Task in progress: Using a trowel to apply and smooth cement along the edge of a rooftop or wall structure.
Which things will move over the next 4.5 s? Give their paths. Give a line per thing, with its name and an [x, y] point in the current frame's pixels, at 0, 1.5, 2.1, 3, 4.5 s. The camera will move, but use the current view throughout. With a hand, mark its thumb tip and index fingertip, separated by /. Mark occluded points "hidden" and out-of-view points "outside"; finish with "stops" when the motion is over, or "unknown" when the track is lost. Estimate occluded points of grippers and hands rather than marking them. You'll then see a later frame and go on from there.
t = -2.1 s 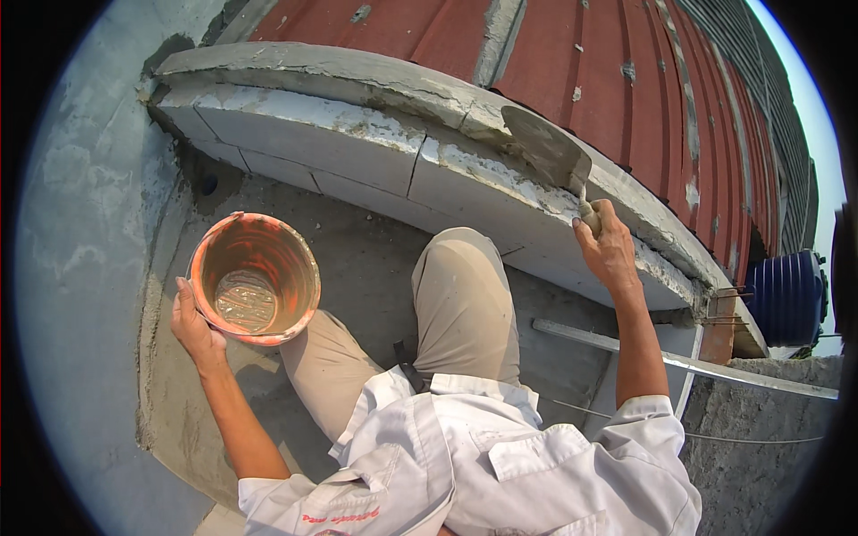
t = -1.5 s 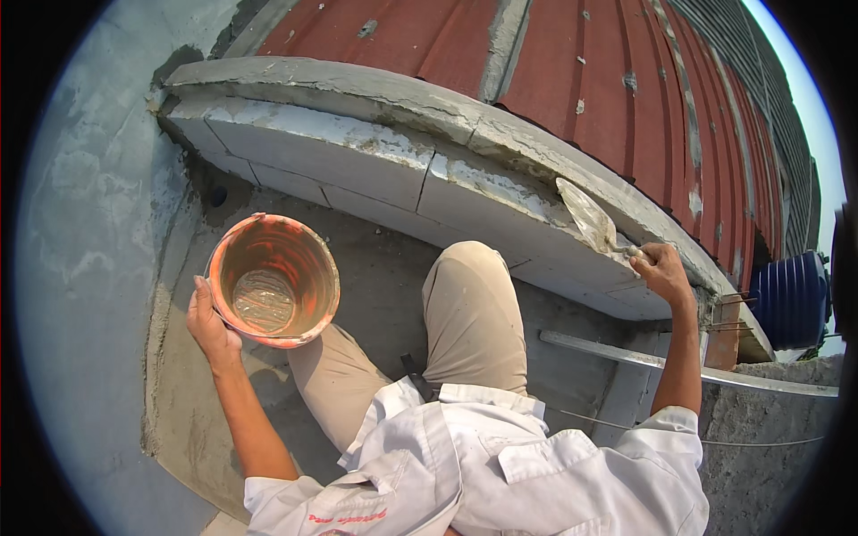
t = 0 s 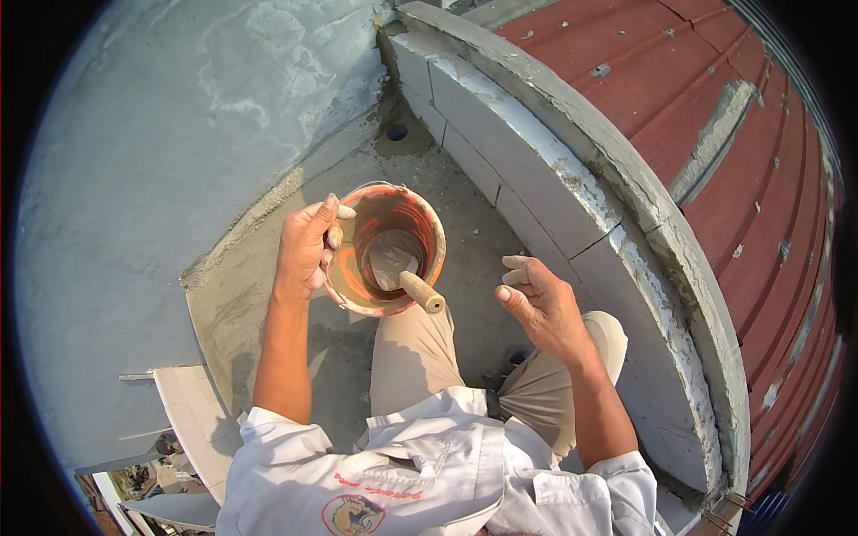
orange plastic bucket: [383, 251] [324, 311] [340, 261] [342, 301] [334, 307]
metal trowel with wooden handle: [405, 275] [340, 299] [359, 247] [349, 284] [344, 287]
left hand: [329, 198]/[349, 217] [279, 277]/[288, 277] [295, 242]/[302, 239] [299, 264]/[309, 263] [290, 292]/[301, 289]
right hand: [503, 286]/[513, 264] [707, 236]/[700, 273] [709, 236]/[698, 270] [705, 236]/[698, 263] [703, 222]/[697, 235]

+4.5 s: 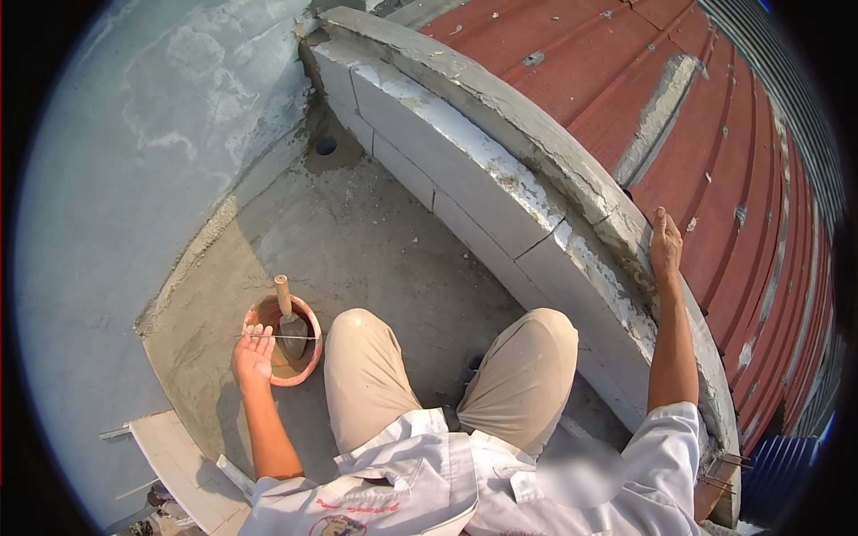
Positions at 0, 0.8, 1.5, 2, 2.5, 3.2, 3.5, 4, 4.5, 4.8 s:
orange plastic bucket: [284, 340] [235, 410] [198, 297] [274, 218] [292, 188] [319, 217] [328, 271] [323, 463] [252, 509] [237, 527]
metal trowel with wooden handle: [290, 319] [249, 387] [227, 284] [303, 220] [321, 208] [352, 245] [366, 295] [369, 458] [281, 507] [260, 524]
left hand: [239, 333]/[248, 327] [175, 388]/[191, 391] [118, 257]/[134, 280] [210, 140]/[215, 164] [271, 123]/[267, 146] [291, 142]/[280, 155] [286, 174]/[284, 202] [199, 391]/[215, 417] [198, 486]/[208, 491] [198, 518]/[206, 517]
right hand: [649, 204]/[644, 216] [565, 78]/[565, 76] [569, 488]/[557, 484] outside outside outside outside outside outside outside

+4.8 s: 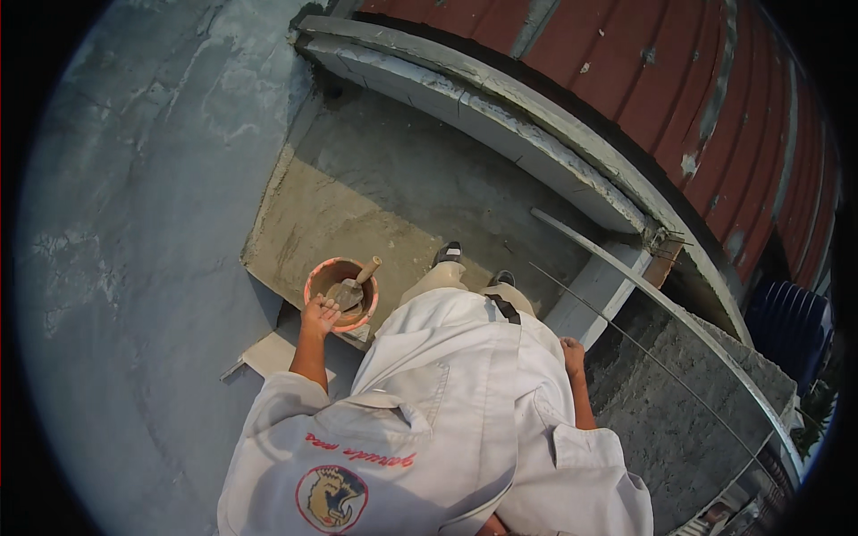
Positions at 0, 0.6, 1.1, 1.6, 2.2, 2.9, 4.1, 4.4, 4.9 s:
orange plastic bucket: [341, 293] [389, 355] [405, 380] [391, 367] [395, 369] [395, 372] [378, 357] [387, 369] [389, 371]
metal trowel with wooden handle: [353, 285] [395, 341] [408, 369] [391, 356] [396, 358] [399, 360] [386, 343] [394, 355] [391, 358]
left hand: [318, 295]/[323, 296] [359, 369]/[363, 366] [386, 394]/[388, 392] [377, 387]/[381, 385] [373, 382]/[379, 381] [377, 386]/[380, 387] [356, 375]/[363, 371] [364, 381]/[371, 381] [370, 386]/[376, 385]
right hand: [557, 336]/[557, 338] [605, 282]/[606, 287] [585, 283]/[586, 284] [581, 270]/[579, 270] [590, 277]/[589, 279] [586, 279]/[588, 290] [582, 305]/[583, 312] [580, 298]/[582, 305] [585, 283]/[589, 287]

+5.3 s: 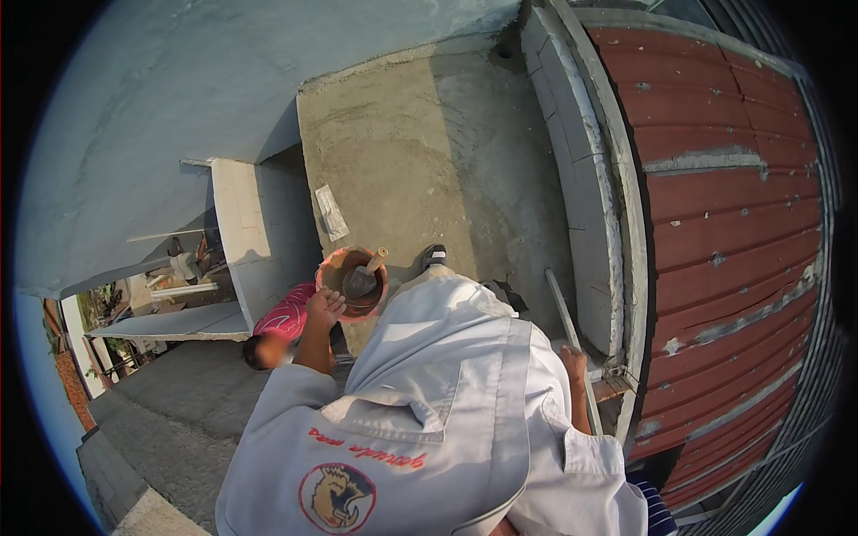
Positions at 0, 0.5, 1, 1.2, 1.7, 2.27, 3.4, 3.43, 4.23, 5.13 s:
orange plastic bucket: [353, 283] [344, 292] [332, 261] [332, 250] [339, 223] [350, 179] [366, 185] [366, 196] [396, 253] [332, 161]
metal trowel with wooden handle: [363, 275] [354, 284] [345, 255] [345, 245] [354, 220] [363, 172] [373, 176] [374, 185] [406, 237] [347, 156]
left hand: [325, 287]/[330, 291] [324, 289]/[325, 287] [312, 266]/[313, 266] [308, 251]/[311, 254] [312, 224]/[312, 224] [305, 190]/[312, 193] [338, 202]/[341, 204] [340, 213]/[345, 214] [363, 281]/[372, 278] [360, 156]/[363, 154]
right hand: [562, 343]/[561, 348] [558, 334]/[556, 341] [535, 333]/[533, 340] [533, 332]/[530, 340] [565, 261]/[562, 269] [598, 171]/[595, 181] [485, 46]/[491, 38] [470, 52]/[470, 46] [571, 120]/[574, 121] [549, 189]/[551, 196]

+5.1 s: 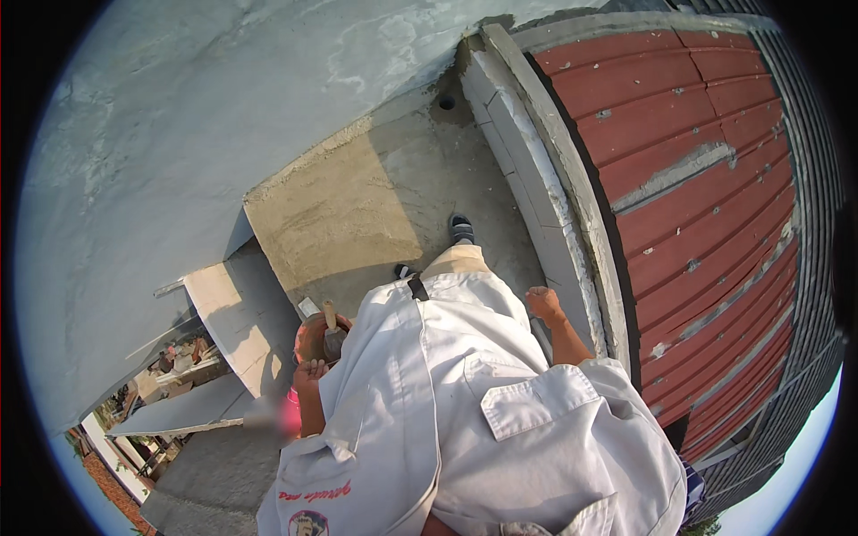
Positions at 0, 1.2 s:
orange plastic bucket: [322, 342] [311, 324]
metal trowel with wooden handle: [332, 332] [324, 309]
left hand: [345, 329]/[346, 323] [295, 333]/[299, 335]
right hand: [524, 292]/[526, 292] [535, 264]/[535, 265]

